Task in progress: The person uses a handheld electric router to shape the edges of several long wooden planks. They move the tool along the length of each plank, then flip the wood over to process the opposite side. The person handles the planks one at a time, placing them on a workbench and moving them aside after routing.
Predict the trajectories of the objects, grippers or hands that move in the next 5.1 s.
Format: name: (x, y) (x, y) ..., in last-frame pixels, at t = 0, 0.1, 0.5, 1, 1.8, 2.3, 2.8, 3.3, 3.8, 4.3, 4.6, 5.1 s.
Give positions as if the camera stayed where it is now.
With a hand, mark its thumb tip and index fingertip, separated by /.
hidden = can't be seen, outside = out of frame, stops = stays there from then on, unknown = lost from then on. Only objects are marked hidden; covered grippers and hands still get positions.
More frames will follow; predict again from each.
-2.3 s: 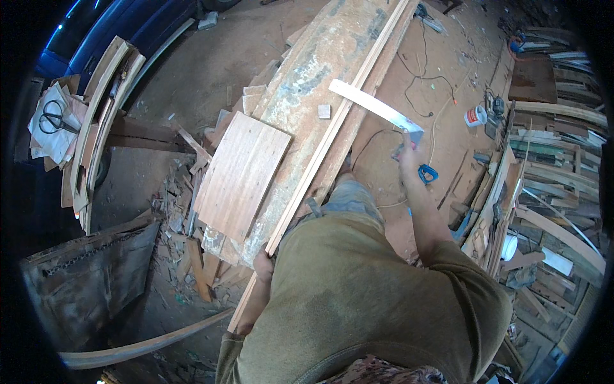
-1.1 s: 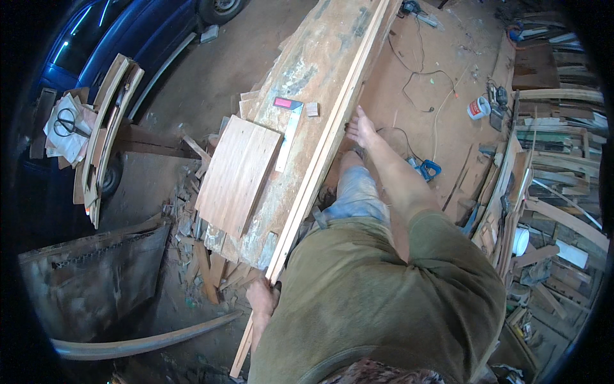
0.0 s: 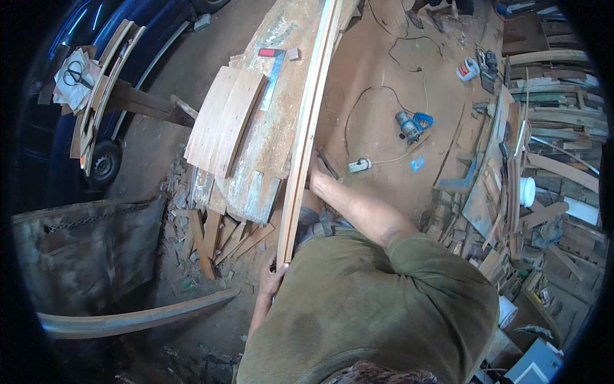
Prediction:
long wooden plank with grooved edge: (306, 134) (300, 145) (274, 190) (171, 279) outside (123, 367) (113, 340) (117, 315) (181, 329) stops
left hand: (287, 268)/(278, 254) (283, 276)/(271, 262) (277, 298)/(262, 282) (244, 299)/(239, 297) (160, 327)/(150, 342) (153, 321)/(150, 341) (141, 305)/(136, 324) (185, 300)/(187, 298) (254, 293)/(259, 294) (242, 264)/(240, 260) (251, 265)/(248, 261) (267, 302)/(271, 302)
right hand: (303, 139)/(293, 154) (296, 152)/(284, 165) (279, 176)/(270, 192) (225, 220)/(215, 216) (141, 339)/(140, 328) (161, 324)/(161, 313) (271, 210)/(276, 214) (279, 232)/(286, 238) (330, 217)/(336, 220) (383, 185)/(382, 191) (382, 200)/(385, 204) (346, 212)/(352, 209)

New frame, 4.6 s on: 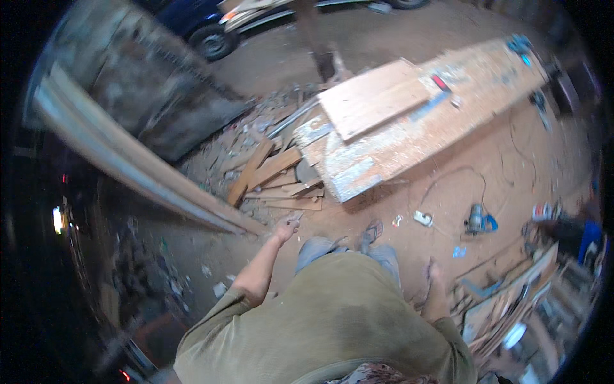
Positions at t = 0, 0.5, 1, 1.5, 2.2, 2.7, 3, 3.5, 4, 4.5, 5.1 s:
long wooden plank with one white face: hidden hidden outside outside outside outside outside outside outside (210, 333) (281, 161)
left hand: (299, 224)/(297, 219) (269, 262)/(273, 265) (317, 309)/(318, 311) outside outside outside outside outside outside (288, 328)/(292, 317) (258, 248)/(277, 230)
right hand: (430, 257)/(427, 261) (408, 244)/(409, 246) (322, 164)/(328, 161) (377, 185)/(382, 184) (345, 209)/(350, 208) (332, 250)/(335, 245) (343, 240)/(347, 238) (295, 329)/(292, 318) outside outside/(224, 379) (251, 179)/(203, 198)

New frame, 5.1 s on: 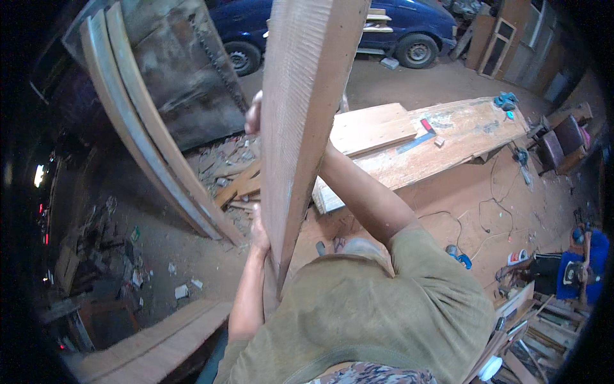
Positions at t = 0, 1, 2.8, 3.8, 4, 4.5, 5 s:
long wooden plank with one white face: (299, 125) (356, 133) (430, 160) (439, 161) (439, 163) (427, 160) (424, 159)
left hand: (252, 208)/(270, 203) (247, 209)/(252, 225) (349, 164)/(339, 178) (328, 195)/(320, 190) (330, 194)/(322, 189) (330, 175)/(324, 190) (319, 181)/(316, 198)
right hand: (301, 87)/(256, 102) (361, 125)/(351, 124) (442, 158)/(429, 164) (462, 159)/(449, 151) (462, 159)/(450, 151) (447, 150)/(443, 158) (448, 139)/(448, 150)

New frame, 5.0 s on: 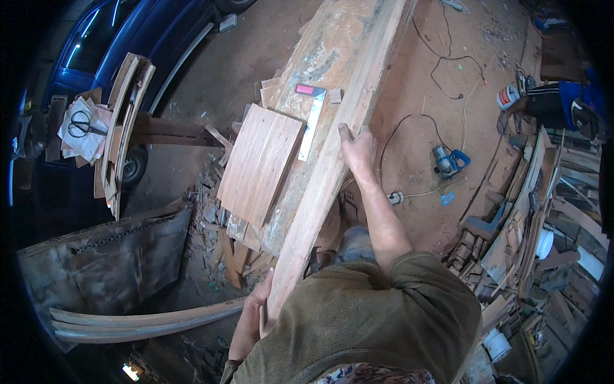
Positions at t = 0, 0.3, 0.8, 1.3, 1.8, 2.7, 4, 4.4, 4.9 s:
long wooden plank with one white face: (336, 154) (337, 153) (350, 154) (349, 152) (338, 184) (309, 207) (316, 212) (326, 209) (321, 210)
left hand: (270, 269)/(283, 274) (268, 268)/(276, 275) (275, 280)/(278, 287) (283, 257)/(284, 265) (290, 263)/(286, 262) (277, 322)/(252, 297) (291, 295)/(271, 277) (299, 288)/(281, 273) (297, 289)/(278, 275)
right hand: (342, 126)/(354, 132) (352, 128)/(354, 136) (363, 147)/(358, 156) (372, 127)/(367, 132) (341, 200)/(334, 202) (367, 218)/(357, 214) (404, 270)/(403, 273) (417, 284)/(417, 290) (392, 280)/(396, 281)

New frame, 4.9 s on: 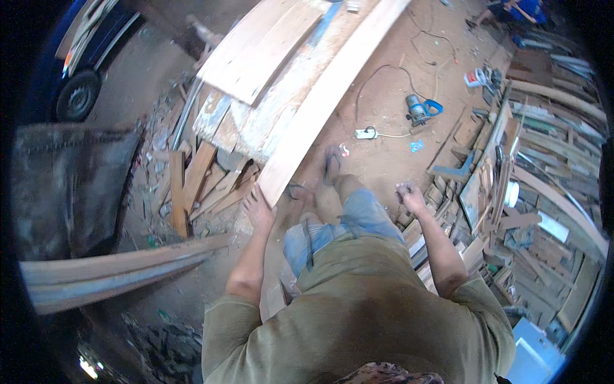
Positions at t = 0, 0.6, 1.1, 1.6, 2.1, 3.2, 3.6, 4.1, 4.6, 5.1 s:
long wooden plank with one white face: (321, 101) (281, 169) stops
blue and silver electric router: (421, 109) (421, 109) (421, 109) (421, 105) (452, 116) (351, 277) (327, 298) (293, 258) (281, 239) (280, 233)
left hand: (275, 208)/(255, 184) (296, 193)/(290, 196) (392, 159)/(387, 163) (385, 174)/(378, 179) (378, 177)/(367, 180) (352, 235)/(345, 247) (334, 260)/(325, 265) (314, 224)/(303, 223) (303, 208)/(295, 204) (259, 206)/(251, 187)
right hand: (397, 186)/(398, 190) (437, 167)/(433, 170) (439, 106)/(438, 110) (411, 102)/(411, 104) (446, 130)/(446, 132) (365, 305)/(371, 294) (331, 319)/(338, 314) (278, 279)/(286, 273) (264, 255)/(268, 254) (255, 250)/(258, 250)

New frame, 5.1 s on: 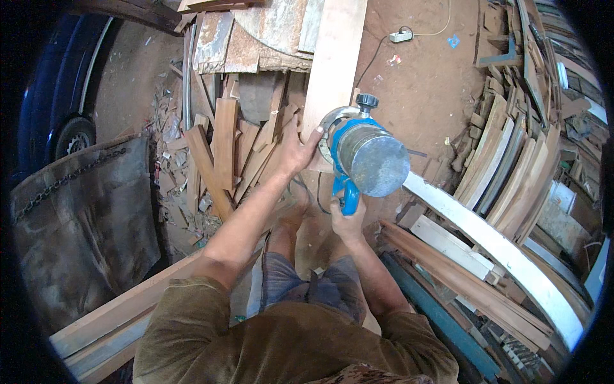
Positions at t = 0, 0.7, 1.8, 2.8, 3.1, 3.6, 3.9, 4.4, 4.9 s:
long wooden plank with one white face: (336, 62) (335, 66) (349, 25) (348, 27) (347, 16) stops
blue and silver electric router: (366, 156) (365, 153) (355, 127) (375, 90) (381, 77) (385, 49) (388, 35) (389, 11) outside
left hand: (321, 127)/(299, 111) (314, 124)/(308, 118) (310, 128)/(310, 128) (314, 141)/(298, 126) (346, 189)/(338, 167) (362, 178)/(359, 167) (319, 92)/(318, 106) (315, 14)/(309, 11) (319, 13)/(309, 12)
right hand: (335, 197)/(340, 195) (333, 194)/(334, 197) (326, 179)/(334, 168) (339, 145)/(347, 141) (341, 134)/(348, 132) (345, 112)/(352, 111) (350, 97)/(355, 97) (352, 72)/(358, 71) (354, 46)/(360, 45)

